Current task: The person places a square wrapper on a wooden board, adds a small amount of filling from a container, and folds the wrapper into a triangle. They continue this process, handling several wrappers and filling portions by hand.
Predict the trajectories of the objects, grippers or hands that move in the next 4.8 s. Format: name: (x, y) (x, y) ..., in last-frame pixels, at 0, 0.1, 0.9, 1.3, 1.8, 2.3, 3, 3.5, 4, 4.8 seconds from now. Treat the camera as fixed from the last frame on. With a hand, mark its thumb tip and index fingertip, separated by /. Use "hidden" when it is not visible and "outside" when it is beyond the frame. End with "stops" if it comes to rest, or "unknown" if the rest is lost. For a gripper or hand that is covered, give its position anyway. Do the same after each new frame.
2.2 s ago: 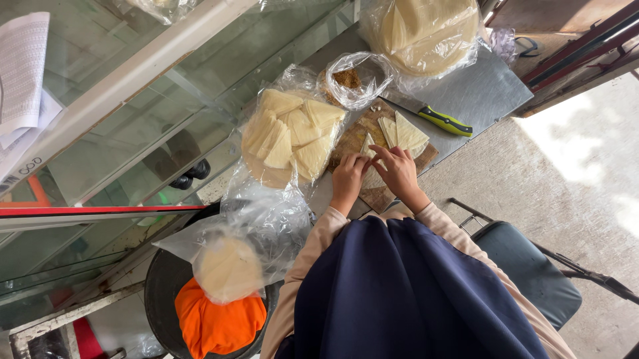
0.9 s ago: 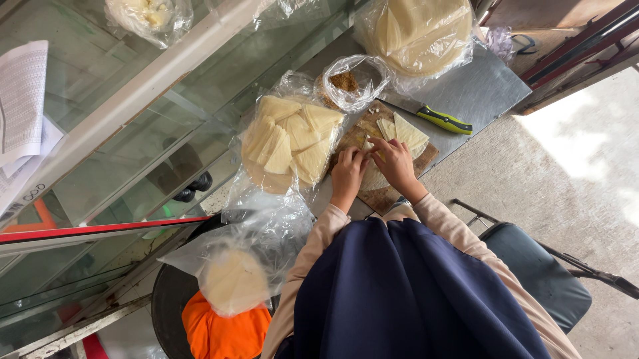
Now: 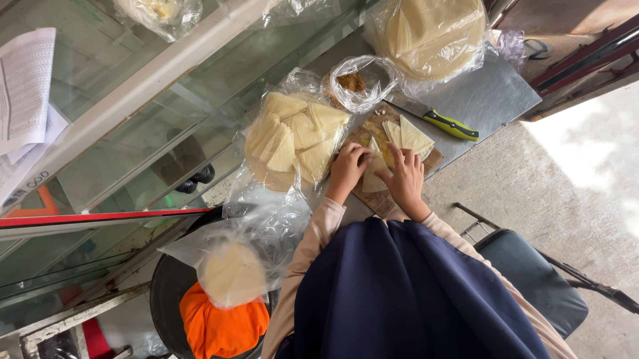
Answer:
pale pastry wrapper: (365, 156) (362, 156) (365, 139) (347, 137) (355, 162) (362, 185) (351, 194) stops
left hand: (370, 159)/(369, 152) (368, 156)/(367, 151) (362, 148)/(366, 143) (344, 150)/(345, 143) (364, 175)/(356, 166) (373, 194)/(365, 189) (363, 203)/(353, 195) (389, 192)/(381, 187) (386, 189)/(381, 189) (383, 189)/(379, 188)
right hand: (377, 173)/(390, 143) (376, 174)/(390, 143) (382, 154)/(390, 132) (383, 148)/(383, 129) (366, 168)/(359, 145) (391, 171)/(384, 156) (427, 150)/(421, 141) (371, 90)/(373, 94) (361, 92)/(363, 95) (364, 88)/(364, 87)

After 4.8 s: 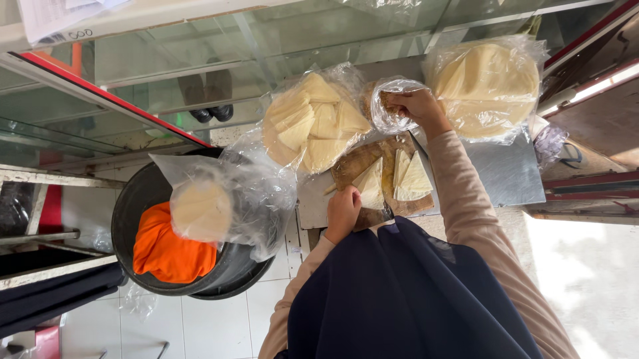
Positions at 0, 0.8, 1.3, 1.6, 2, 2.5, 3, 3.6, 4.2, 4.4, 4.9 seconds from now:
right hand: (393, 100)/(394, 99) (401, 142)/(398, 144) (362, 197)/(363, 194) (367, 199)/(363, 192) (365, 198)/(368, 195) (381, 213)/(375, 190) (381, 216)/(372, 191) (381, 213)/(373, 189) (378, 209)/(379, 195) stops

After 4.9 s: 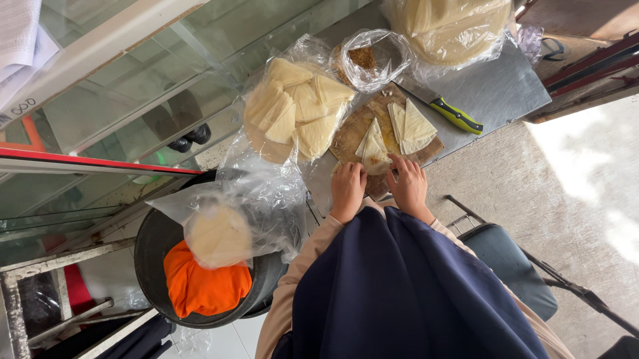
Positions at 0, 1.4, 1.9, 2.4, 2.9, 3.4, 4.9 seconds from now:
left hand: (366, 174)/(362, 171) (359, 174)/(355, 170) (363, 174)/(357, 168) (362, 172)/(357, 169) (369, 173)/(362, 169) (369, 169)/(366, 168) (375, 172)/(378, 160)
right hand: (388, 173)/(390, 154) (380, 72)/(378, 72) (372, 165)/(372, 161) (375, 162)/(379, 158) (389, 176)/(389, 151) (390, 171)/(388, 154) (388, 167)/(383, 150)

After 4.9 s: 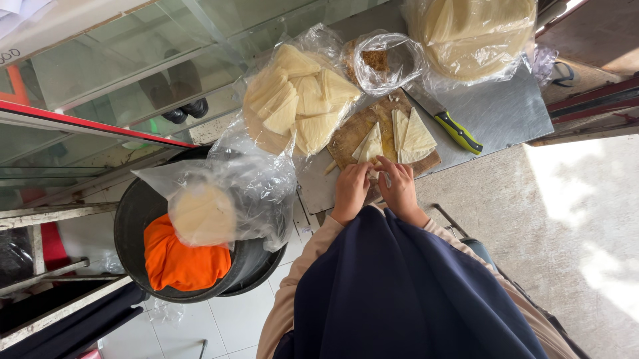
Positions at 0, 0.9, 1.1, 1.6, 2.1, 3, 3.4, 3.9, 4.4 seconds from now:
left hand: (367, 177)/(371, 165) (371, 173)/(370, 172) (370, 171)/(367, 169) (368, 170)/(369, 165) (369, 173)/(370, 167) (369, 166)/(368, 162) (371, 171)/(369, 163) (370, 167)/(368, 162) (369, 164)/(368, 159)
right hand: (381, 173)/(379, 155) (379, 182)/(377, 163) (378, 178)/(378, 161) (379, 175)/(378, 168) (377, 177)/(378, 167) (380, 168)/(383, 162) (378, 167)/(381, 162) stops

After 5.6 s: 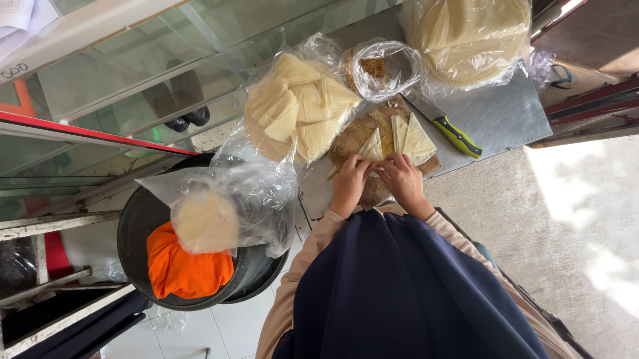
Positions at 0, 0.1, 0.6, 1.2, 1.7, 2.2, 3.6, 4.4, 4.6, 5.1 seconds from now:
pale pastry wrapper: (372, 158) (373, 158) (373, 158) (374, 158) (374, 156) (373, 155) (375, 152) (373, 146) stops
left hand: (370, 169)/(369, 163) (369, 169)/(369, 162) (373, 172)/(369, 164) (371, 167)/(369, 162) (370, 165)/(368, 162) (371, 169)/(368, 163) (369, 162)/(371, 155) (370, 157)/(371, 149) (372, 155)/(370, 149) (372, 153)/(371, 144)
right hand: (377, 170)/(379, 165) (378, 169)/(378, 163) (378, 166)/(379, 164) (378, 165)/(379, 163) (376, 165)/(383, 162) (376, 162)/(382, 156) (376, 159)/(378, 156) (378, 152)/(378, 150) stops

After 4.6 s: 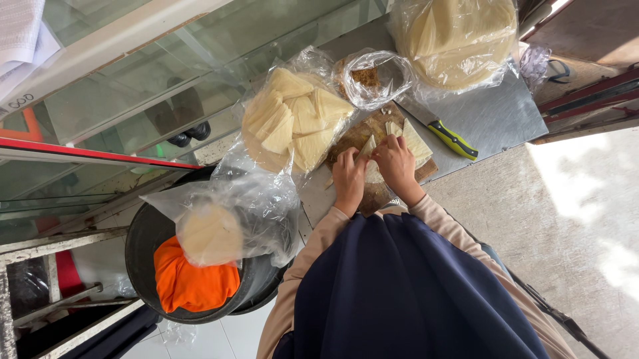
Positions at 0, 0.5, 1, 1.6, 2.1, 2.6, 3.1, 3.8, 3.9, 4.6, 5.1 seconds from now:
pale pastry wrapper: (368, 153) (369, 151) (370, 153) (363, 148) (331, 185) (339, 193) (335, 180) stops
pale pastry wrapper: (372, 173) (372, 173) (372, 173) (372, 173) (372, 173) (372, 173) (372, 173) (372, 173) (372, 173) (372, 173) (379, 160)
left hand: (367, 162)/(365, 156) (368, 160)/(366, 151) (366, 156)/(366, 150) (362, 149)/(360, 145) (329, 191)/(324, 187) (343, 196)/(330, 181) (349, 198)/(332, 190) (375, 178)/(370, 169) (377, 175)/(367, 164) (372, 166)/(367, 158) (368, 167)/(362, 162)
right hand: (373, 158)/(375, 154) (373, 157)/(374, 152) (376, 160)/(380, 149) (374, 171)/(387, 154) (386, 165)/(389, 155) (392, 166)/(393, 158) (400, 153)/(400, 146) (377, 68)/(378, 71) (376, 68)/(375, 70) (387, 73)/(387, 72) (378, 144)/(376, 141)

